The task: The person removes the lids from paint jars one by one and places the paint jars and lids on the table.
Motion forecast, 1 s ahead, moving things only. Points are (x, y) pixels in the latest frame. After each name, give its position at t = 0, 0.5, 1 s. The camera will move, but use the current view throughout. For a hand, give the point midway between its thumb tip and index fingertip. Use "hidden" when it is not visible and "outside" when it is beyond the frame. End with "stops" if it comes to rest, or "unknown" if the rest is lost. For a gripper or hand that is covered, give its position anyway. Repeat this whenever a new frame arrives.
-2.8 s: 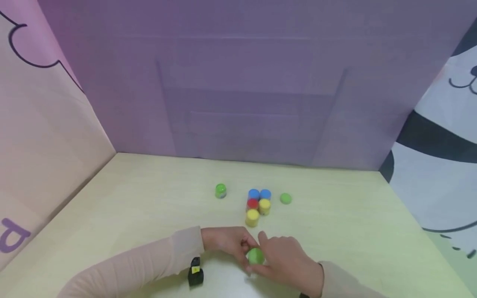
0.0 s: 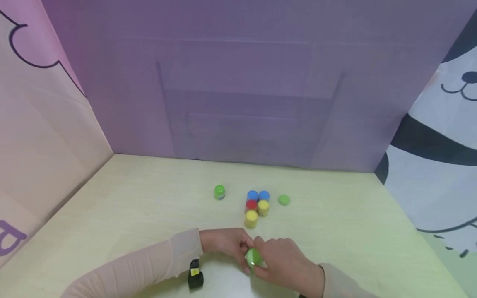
green paint jar: (252, 262) (253, 263) (249, 252)
green jar lid: (254, 257) (257, 252) (273, 241)
left hand: (254, 267) (255, 266) (252, 257)
right hand: (257, 261) (260, 255) (276, 242)

